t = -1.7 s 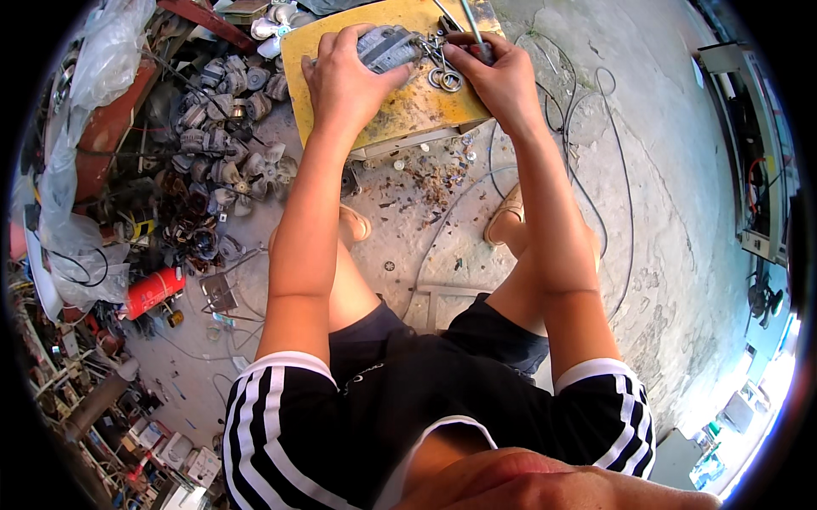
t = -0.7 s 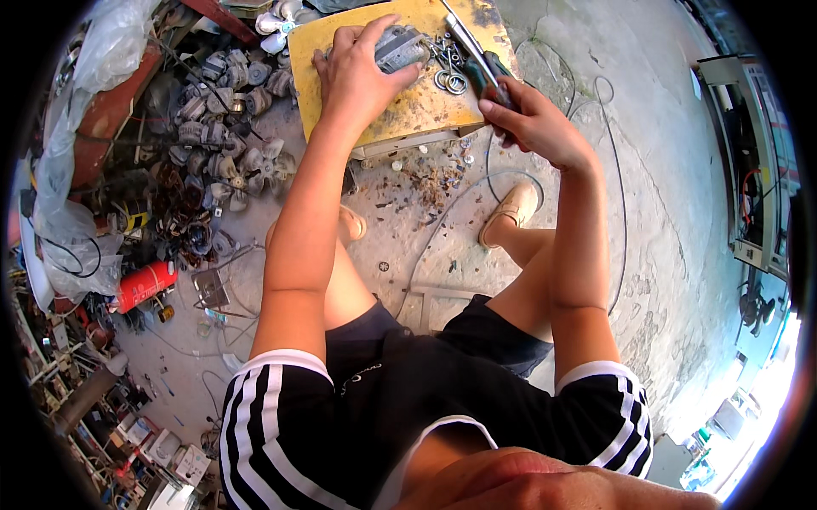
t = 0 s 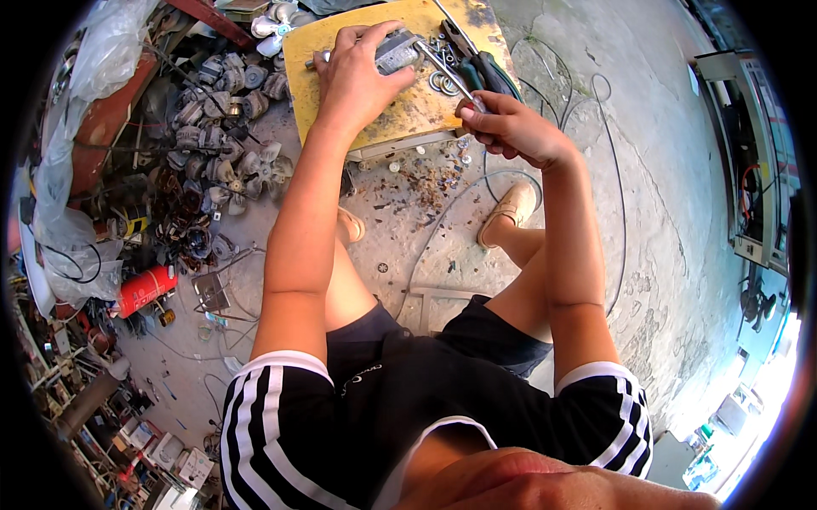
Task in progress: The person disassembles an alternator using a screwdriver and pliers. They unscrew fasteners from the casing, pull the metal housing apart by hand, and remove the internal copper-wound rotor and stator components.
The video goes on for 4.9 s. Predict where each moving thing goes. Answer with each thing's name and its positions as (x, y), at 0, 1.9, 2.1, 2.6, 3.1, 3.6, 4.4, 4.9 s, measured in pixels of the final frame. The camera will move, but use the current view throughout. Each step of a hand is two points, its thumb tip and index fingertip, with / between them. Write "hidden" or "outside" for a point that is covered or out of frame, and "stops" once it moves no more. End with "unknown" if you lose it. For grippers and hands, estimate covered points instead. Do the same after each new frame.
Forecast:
grey metal alternator: (391, 51) (395, 48) (395, 52) (399, 53) (405, 56) stops
red-handled socket screwdriver: (472, 99) (466, 4) (466, 5) (457, 5) (466, 13) (464, 10) (466, 12) (474, 17)
left hand: (408, 71)/(397, 25) (406, 40)/(375, 23) (407, 44)/(376, 28) (410, 44)/(384, 29) (415, 46)/(393, 31) stops
right hand: (462, 110)/(463, 120) (533, 13)/outside (549, 10)/outside (531, 1)/outside (531, 14)/outside (539, 14)/outside (549, 17)/outside (538, 24)/outside

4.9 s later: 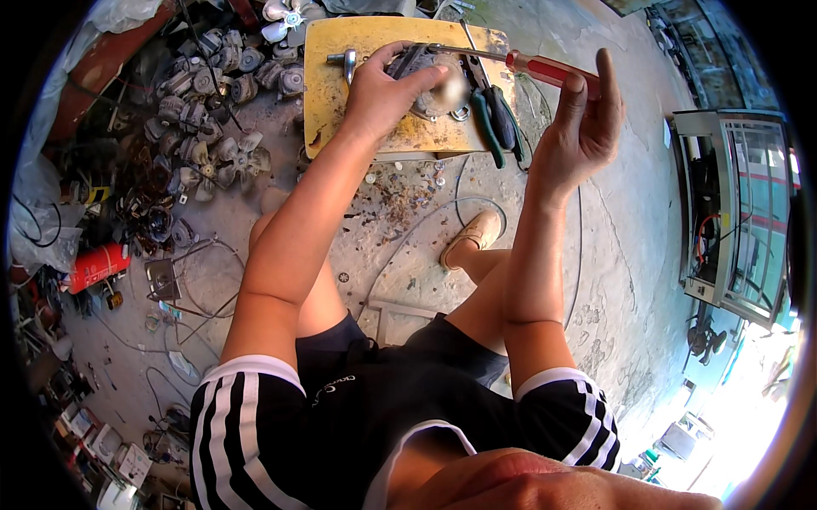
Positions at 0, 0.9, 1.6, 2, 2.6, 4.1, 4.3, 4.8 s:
red-handled socket screwdriver: (516, 60) (516, 55) (518, 57) (519, 55) (517, 55) (534, 60) stops
right hand: (569, 81)/(611, 61) (575, 77)/(612, 56) (578, 78)/(605, 54) (578, 75)/(611, 53) (580, 77)/(602, 52) (582, 83)/(614, 59) stops

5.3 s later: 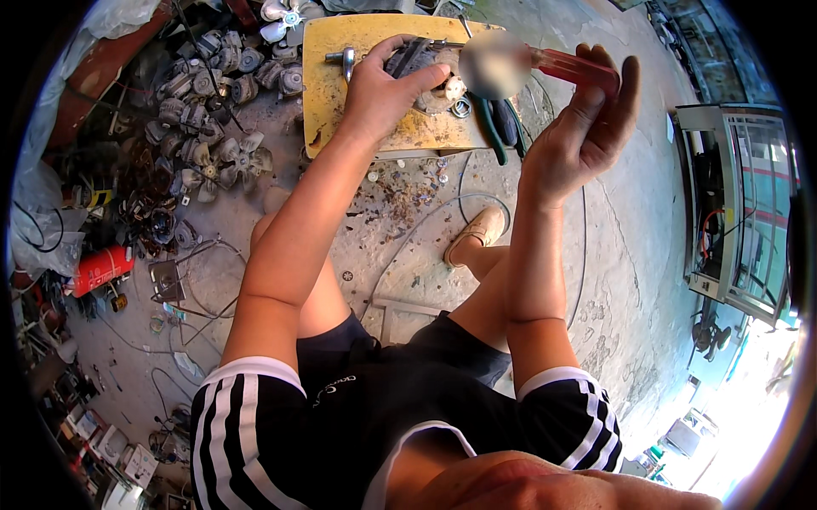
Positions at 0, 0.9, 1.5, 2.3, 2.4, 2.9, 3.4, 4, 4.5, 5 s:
red-handled socket screwdriver: (535, 57) (537, 60) (498, 94) (490, 107) (494, 106) (486, 106) (481, 105) stops
left hand: (444, 70)/(423, 47) (445, 69)/(423, 42) (447, 89)/(446, 41) (440, 90)/(448, 46) (439, 88)/(447, 44) (434, 84)/(443, 45) (433, 85)/(439, 45) (431, 86)/(435, 44) (434, 87)/(436, 44) (432, 82)/(430, 40)
right hand: (589, 80)/(627, 59) (601, 90)/(650, 78) (467, 77)/(474, 70) (467, 95)/(472, 74) (464, 96)/(469, 72) (458, 94)/(465, 68) (454, 96)/(461, 71) (453, 96)/(458, 73) (455, 88)/(458, 74) (452, 86)/(457, 71)

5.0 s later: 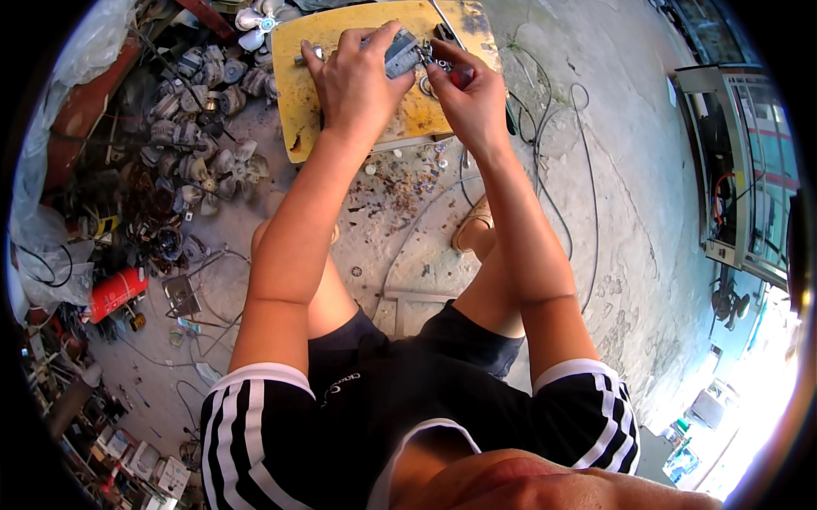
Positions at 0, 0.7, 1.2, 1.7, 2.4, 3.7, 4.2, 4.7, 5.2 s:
grey metal alternator: (394, 55) (398, 54) (396, 56) (396, 58) (409, 74) (379, 50) (358, 46) stops
red-handled socket screwdriver: (461, 79) (461, 84) (470, 79) (464, 72) (476, 86) (538, 40) (458, 76) (453, 76) (453, 87)
left hand: (407, 68)/(397, 26) (411, 71)/(400, 26) (407, 71)/(398, 26) (402, 78)/(402, 29) (403, 90)/(433, 25) (379, 81)/(352, 30) (376, 59)/(340, 21) (381, 59)/(346, 23) (388, 64)/(362, 22)
right hand: (427, 70)/(432, 53) (427, 60)/(427, 60) (432, 59)/(439, 58) (423, 70)/(429, 62) (432, 47)/(434, 52) (580, 56)/(543, 43) (494, 90)/(468, 79) (480, 87)/(456, 85) (478, 93)/(449, 95)

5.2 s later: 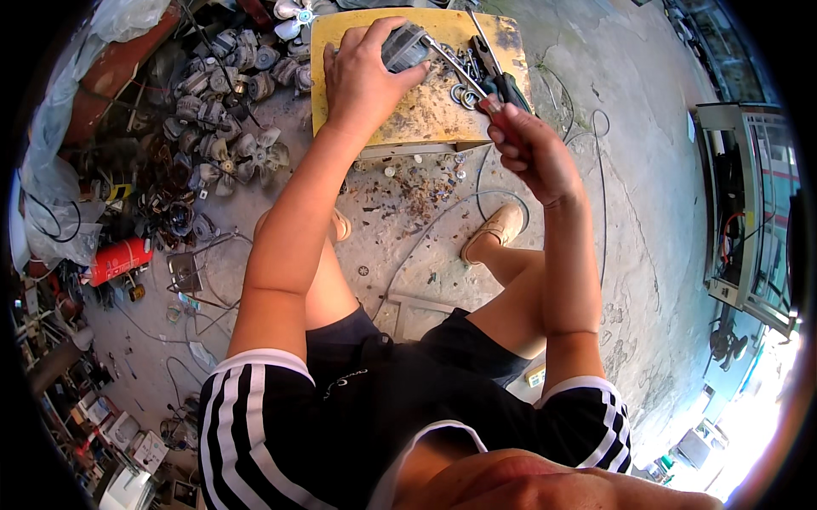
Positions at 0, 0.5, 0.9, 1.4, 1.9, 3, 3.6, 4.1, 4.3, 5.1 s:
grey metal alternator: (401, 48) (418, 51) (416, 47) (414, 45) (417, 46) (419, 48) (422, 50) (436, 55) stops
red-handled socket screwdriver: (484, 97) (497, 98) (492, 98) (494, 93) (495, 102) (495, 104) (499, 102) (502, 67) (476, 64) (503, 62)
left hand: (425, 67)/(404, 24) (433, 68)/(421, 27) (434, 65)/(421, 22) (432, 61)/(415, 18) (432, 64)/(421, 20) (432, 65)/(422, 21) (430, 66)/(425, 23) (443, 73)/(442, 29) stops
right hand: (507, 106)/(480, 104) (503, 116)/(510, 104) (504, 112)/(498, 113) (509, 99)/(489, 105) (510, 105)/(491, 112) (498, 113)/(489, 117) (494, 116)/(511, 116) (483, 78)/(477, 61) (480, 79)/(475, 56) (471, 71)/(471, 52)

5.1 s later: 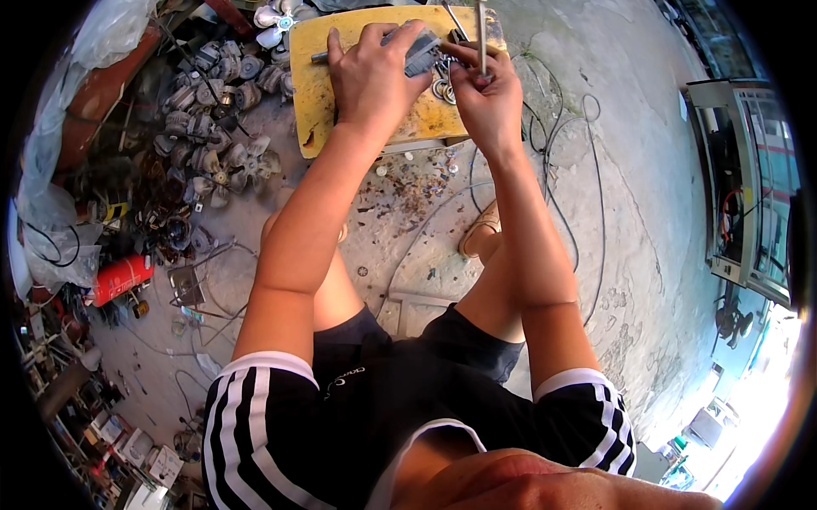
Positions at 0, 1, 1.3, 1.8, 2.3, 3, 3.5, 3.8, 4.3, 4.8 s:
grey metal alternator: (415, 52) (410, 48) (412, 47) (414, 47) (413, 45) (416, 43) (412, 48) (404, 58) (444, 97) (421, 55)
red-handled socket screwdriver: (483, 54) (491, 51) (476, 49) (476, 50) (480, 51) (478, 49) (457, 55) (492, 43) stops
left hand: (427, 68)/(421, 25) (423, 66)/(416, 22) (425, 65)/(415, 21) (426, 67)/(414, 20) (428, 65)/(415, 19) (430, 58)/(414, 15) (426, 65)/(411, 15) (416, 75)/(397, 11) (425, 48)/(443, 62) (369, 20)/(426, 30)
right hand: (451, 65)/(450, 46) (455, 60)/(446, 38) (454, 62)/(443, 43) (452, 63)/(445, 39) (450, 62)/(446, 38) (448, 59)/(445, 40) (437, 68)/(438, 47) (456, 48)/(448, 40) (465, 64)/(453, 62) (466, 64)/(465, 75)

